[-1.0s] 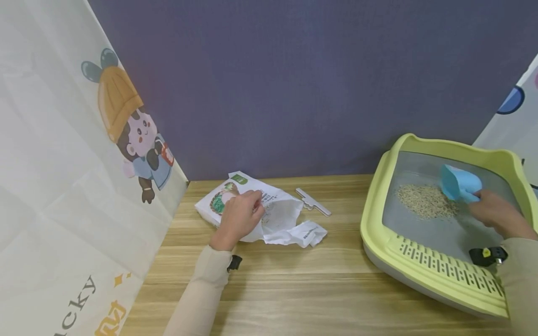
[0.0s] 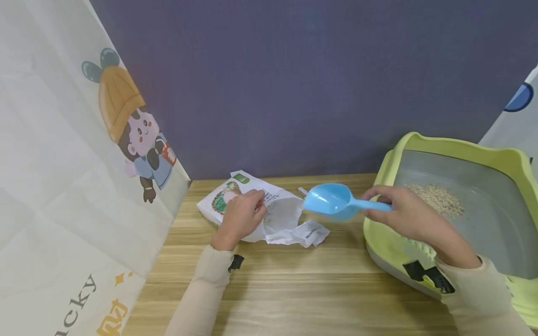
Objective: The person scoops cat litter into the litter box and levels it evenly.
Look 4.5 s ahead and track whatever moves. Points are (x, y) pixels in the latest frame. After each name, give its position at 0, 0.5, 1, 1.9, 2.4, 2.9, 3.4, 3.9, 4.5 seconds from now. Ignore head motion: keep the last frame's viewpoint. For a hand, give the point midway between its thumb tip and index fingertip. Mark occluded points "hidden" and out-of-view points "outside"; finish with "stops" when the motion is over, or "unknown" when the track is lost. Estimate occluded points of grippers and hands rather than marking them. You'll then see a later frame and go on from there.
blue plastic scoop: (336, 203) (302, 220) (298, 222) (281, 220) (278, 220) (280, 219) stops
right hand: (367, 208) (324, 220) (316, 217) (295, 221) (292, 223) (302, 226) stops

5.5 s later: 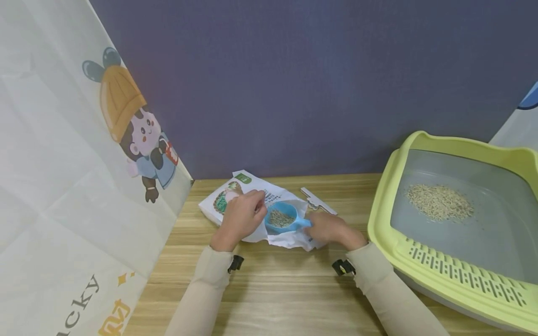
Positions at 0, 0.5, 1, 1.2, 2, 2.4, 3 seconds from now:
blue plastic scoop: (284, 218) (288, 216) (296, 213) (302, 212) (329, 196) (333, 185) (341, 175)
right hand: (308, 231) (312, 226) (326, 222) (333, 221) (365, 209) (366, 201) (370, 194)

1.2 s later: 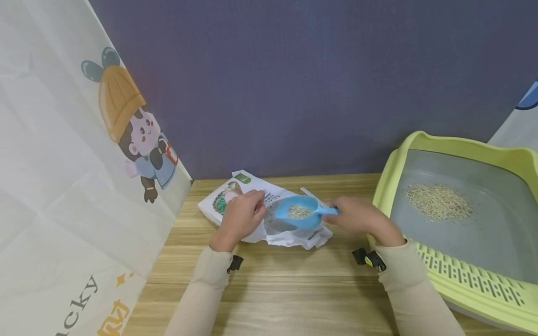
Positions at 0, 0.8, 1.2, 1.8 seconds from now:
blue plastic scoop: (301, 212) (329, 196) (333, 185) (340, 175)
right hand: (332, 221) (364, 209) (365, 201) (369, 193)

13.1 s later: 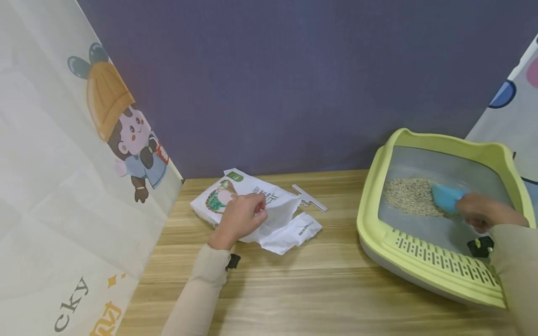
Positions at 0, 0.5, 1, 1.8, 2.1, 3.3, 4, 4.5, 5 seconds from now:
blue plastic scoop: hidden hidden hidden (330, 165) (312, 176) (327, 182) stops
left hand: (263, 213) (263, 212) (263, 212) (263, 212) (264, 212) (267, 217) (265, 236) (265, 240) (248, 229)

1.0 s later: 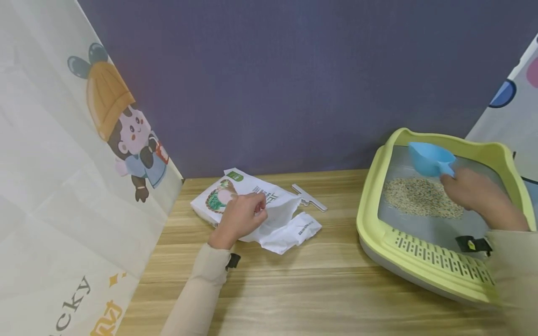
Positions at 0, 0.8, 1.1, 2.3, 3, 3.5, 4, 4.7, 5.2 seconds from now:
blue plastic scoop: hidden (330, 165) (312, 176) (327, 182) stops
white cat litter bag: (252, 208) (253, 208) (252, 208) (252, 208) (252, 208) (251, 207) (250, 204) (240, 204) (241, 204)
left hand: (263, 212) (263, 212) (264, 211) (267, 217) (265, 235) (265, 240) (248, 228) (227, 217) (219, 208)

